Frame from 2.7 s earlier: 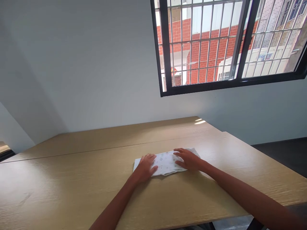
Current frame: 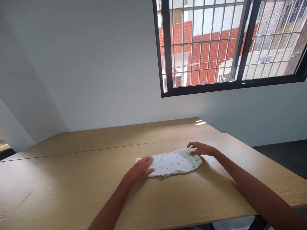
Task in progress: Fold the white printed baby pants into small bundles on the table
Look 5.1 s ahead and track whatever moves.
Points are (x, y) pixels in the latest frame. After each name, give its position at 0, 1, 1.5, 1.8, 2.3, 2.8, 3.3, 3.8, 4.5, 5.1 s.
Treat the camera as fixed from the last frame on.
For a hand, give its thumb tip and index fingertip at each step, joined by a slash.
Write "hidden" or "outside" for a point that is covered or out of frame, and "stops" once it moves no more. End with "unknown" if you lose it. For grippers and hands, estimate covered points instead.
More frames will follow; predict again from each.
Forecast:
white printed baby pants: (169, 163) (182, 163) (173, 168) (172, 167) (169, 168) (166, 174) (165, 174) (164, 170) (164, 165) (170, 175)
left hand: (154, 169)/(154, 160) (160, 161)/(164, 164) (158, 157)/(162, 160) (160, 165)/(159, 157) (157, 163)/(158, 156) (162, 177)/(170, 172) (161, 173)/(163, 170) (163, 196)/(172, 176) (163, 187)/(166, 174) (164, 168)/(165, 162)
right hand: (190, 155)/(189, 151) (197, 134)/(199, 138) (183, 142)/(182, 144) (179, 153)/(178, 154) (181, 176)/(175, 170) (177, 178)/(173, 173) (180, 187)/(172, 176) (178, 184)/(173, 183) (179, 169)/(173, 169) (175, 166)/(173, 165)

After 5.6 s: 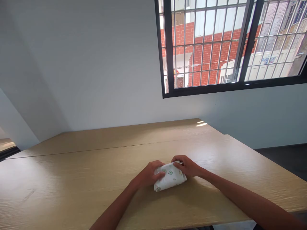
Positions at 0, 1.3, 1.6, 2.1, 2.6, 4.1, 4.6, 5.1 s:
white printed baby pants: (170, 176) (166, 178) (167, 175) (170, 174) (168, 181) (171, 196) (167, 118) (172, 142)
left hand: (165, 174)/(168, 169) (162, 166)/(165, 168) (162, 165)/(163, 167) (167, 185)/(169, 168) (165, 181)/(166, 171) (168, 180)/(172, 173) (152, 107)/(155, 98) unknown
right hand: (175, 165)/(173, 167) (172, 184)/(162, 168) (175, 174)/(167, 162) (178, 162)/(172, 157) (177, 180)/(173, 171) (175, 181)/(178, 183) (187, 101)/(185, 99) unknown

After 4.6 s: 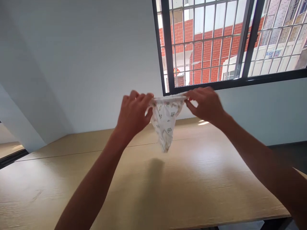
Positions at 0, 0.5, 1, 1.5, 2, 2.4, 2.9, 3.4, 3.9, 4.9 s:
white printed baby pants: (166, 118) (173, 142) (178, 164) (182, 96) (182, 161) (179, 165) (175, 166) (175, 168) stops

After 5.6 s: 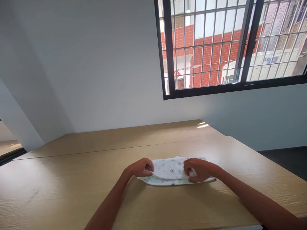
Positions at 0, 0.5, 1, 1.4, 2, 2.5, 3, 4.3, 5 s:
white printed baby pants: (175, 171) (176, 174) (176, 174) (174, 168) (171, 163) (170, 162) (172, 164) stops
left hand: (150, 174)/(152, 175) (150, 174)/(149, 172) (152, 179)/(153, 180) (152, 172)/(153, 168) (153, 163)/(148, 167) (151, 153)/(149, 158) (151, 175)/(150, 174) (143, 161)/(147, 160) (151, 166)/(145, 169)
right hand: (193, 179)/(190, 177) (195, 182)/(194, 180) (196, 182)/(192, 183) (190, 163)/(191, 164) (194, 167)/(186, 162) (192, 153)/(189, 153) (200, 170)/(196, 169) (202, 152)/(202, 153) (210, 168)/(206, 166)

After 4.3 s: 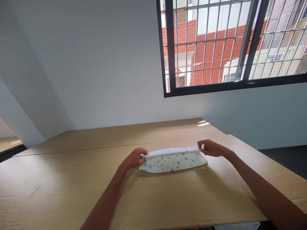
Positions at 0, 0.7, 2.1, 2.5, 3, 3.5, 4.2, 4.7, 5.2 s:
white printed baby pants: (173, 160) (174, 161) (173, 161) (174, 162) (186, 162) (186, 160) (177, 161) (178, 169) (174, 178)
left hand: (143, 158)/(147, 158) (151, 164)/(145, 167) (160, 164)/(160, 162) (157, 163)/(157, 161) (164, 173)/(167, 171) (164, 179)/(171, 170) (166, 169)/(168, 158) (158, 173)/(168, 165) (159, 170)/(170, 168)
right hand: (203, 151)/(202, 151) (210, 166)/(206, 164) (188, 159)/(187, 154) (194, 156)/(197, 154) (207, 147)/(207, 146) unknown

